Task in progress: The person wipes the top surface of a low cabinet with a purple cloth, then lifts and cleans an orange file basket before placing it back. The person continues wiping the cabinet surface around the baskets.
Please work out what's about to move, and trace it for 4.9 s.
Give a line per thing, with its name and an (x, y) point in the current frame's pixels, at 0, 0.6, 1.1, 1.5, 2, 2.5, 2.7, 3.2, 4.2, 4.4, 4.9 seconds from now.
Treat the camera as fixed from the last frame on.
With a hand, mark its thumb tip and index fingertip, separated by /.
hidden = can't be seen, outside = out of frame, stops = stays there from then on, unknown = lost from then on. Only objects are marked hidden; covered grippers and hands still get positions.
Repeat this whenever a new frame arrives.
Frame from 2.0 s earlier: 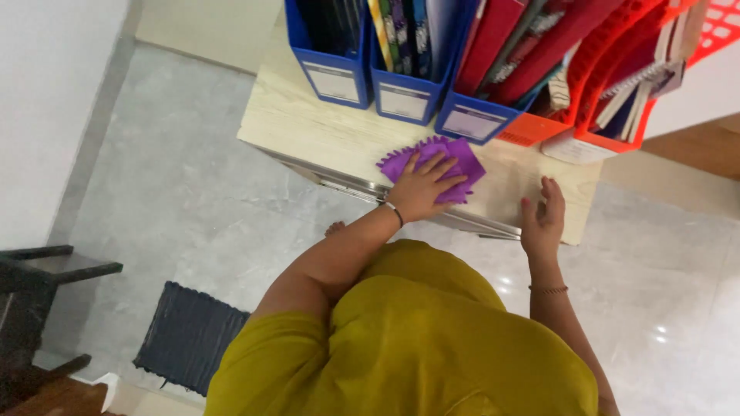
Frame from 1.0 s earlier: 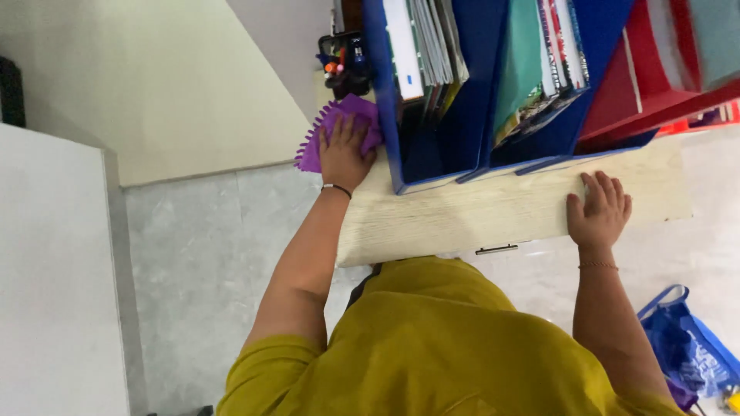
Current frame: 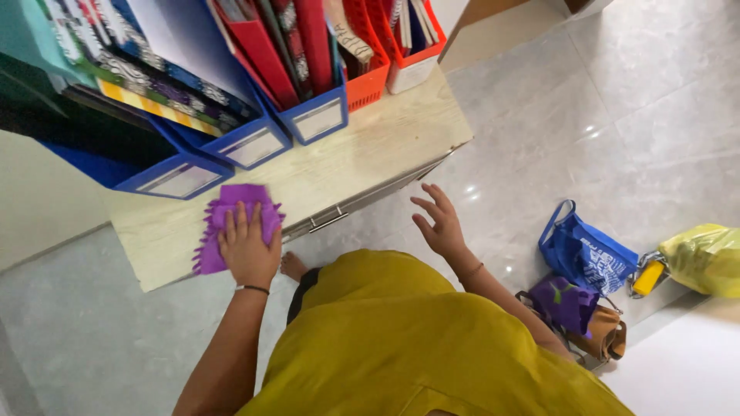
purple cloth: (238, 225) (404, 135) (401, 127) (450, 98) (426, 13) (423, 4) (448, 73) (290, 186) (240, 219) (178, 250) (117, 172)
left hand: (278, 229)/(258, 204) (434, 167)/(430, 125) (294, 195)/(276, 168) (290, 184)/(272, 167) (284, 182)/(269, 168) (286, 182)/(272, 165) (289, 185)/(273, 170) (295, 215)/(257, 174) (285, 223)/(265, 197) (221, 242)/(182, 221) (164, 180)/(128, 142)
right hand: (413, 214)/(411, 199) (451, 219)/(454, 199) (372, 154)/(379, 127) (447, 117)/(448, 97) (428, 28)/(418, 10) (422, 26)/(416, 12) (449, 90)/(445, 73) (286, 225)/(275, 205) (389, 147)/(308, 190) (339, 193)/(301, 260) outside/(6, 410)

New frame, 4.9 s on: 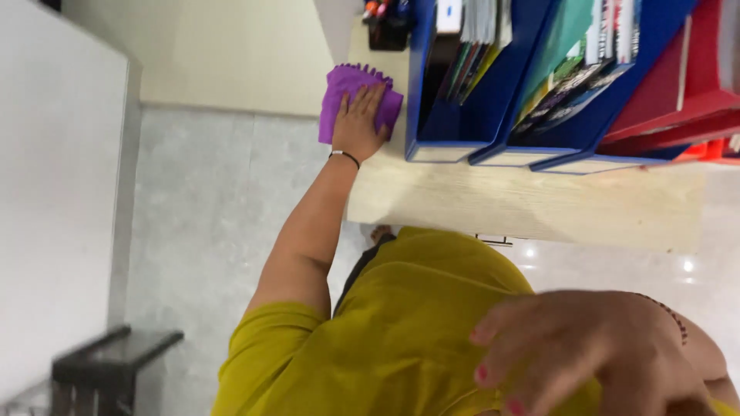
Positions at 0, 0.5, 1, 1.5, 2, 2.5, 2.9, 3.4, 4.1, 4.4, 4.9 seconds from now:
purple cloth: (357, 104) (344, 144) (463, 210) (635, 208) (688, 207) (700, 199) (710, 192) (508, 209) (349, 156) (347, 105) (349, 177)
left hand: (385, 129)/(383, 84) (376, 170)/(371, 133) (472, 221)/(479, 204) (620, 251)/(637, 230) (567, 208)/(568, 192) (565, 207)/(566, 193) (571, 217)/(573, 199) (466, 261)/(476, 238) (378, 164)/(386, 137) (394, 107)/(396, 86) (384, 179)/(380, 160)
right hand: (672, 380)/(535, 395) (522, 258)/(488, 225) (545, 260)/(536, 230) outside (688, 227)/(690, 215) (729, 90)/(727, 81) (706, 204)/(705, 193) (489, 224)/(499, 196) (539, 211)/(554, 189) (537, 214)/(554, 189) (535, 207)/(551, 183)

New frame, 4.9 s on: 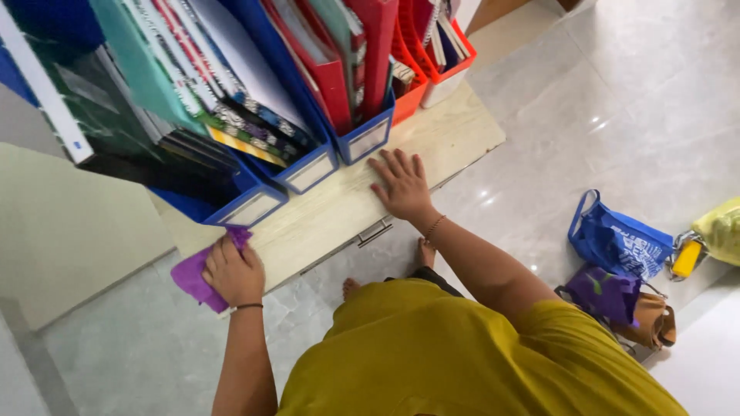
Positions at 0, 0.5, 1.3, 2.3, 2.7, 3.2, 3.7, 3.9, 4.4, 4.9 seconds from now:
purple cloth: (210, 270) (431, 176) (390, 181) (196, 191) (200, 222) (350, 220) (435, 154) (416, 157) (386, 172) (482, 92)
left hand: (245, 249)/(228, 238) (427, 160)/(415, 144) (398, 204)/(381, 183) (210, 187)/(189, 163) (210, 219)/(188, 199) (353, 216)/(345, 203) outside/(706, 370) outside/(664, 406) outside/(555, 331) (392, 203)/(360, 177)
right hand: (370, 186)/(368, 160) (424, 175)/(419, 135) (389, 209)/(366, 196) (317, 223)/(308, 214) (317, 227)/(308, 212) (369, 242)/(355, 197) (443, 183)/(429, 159) (406, 197)/(403, 165) (379, 196)/(386, 184) (478, 107)/(476, 95)

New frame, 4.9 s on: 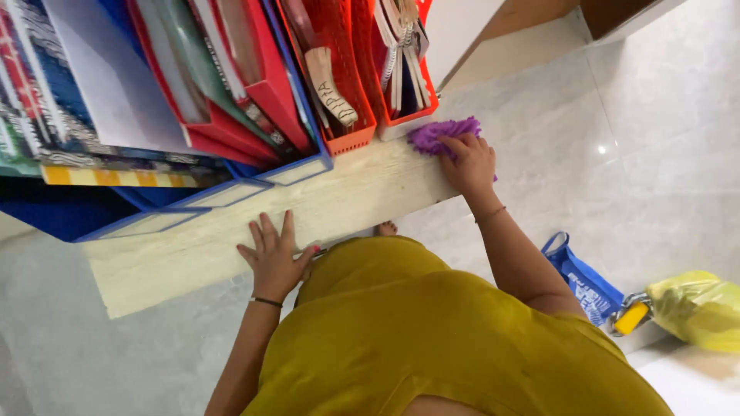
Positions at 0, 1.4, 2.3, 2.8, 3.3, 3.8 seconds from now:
purple cloth: (449, 140) (284, 229) (107, 212) (117, 223) (246, 282) (456, 210)
left hand: (316, 246)/(289, 209) (309, 276)/(293, 233) (132, 219)/(118, 193) (138, 227)/(126, 209) (252, 286)/(254, 262) (370, 235)/(374, 202)
right hand: (441, 155)/(441, 141) (283, 262)/(278, 245) outside outside (238, 321)/(235, 250) (449, 209)/(476, 162)

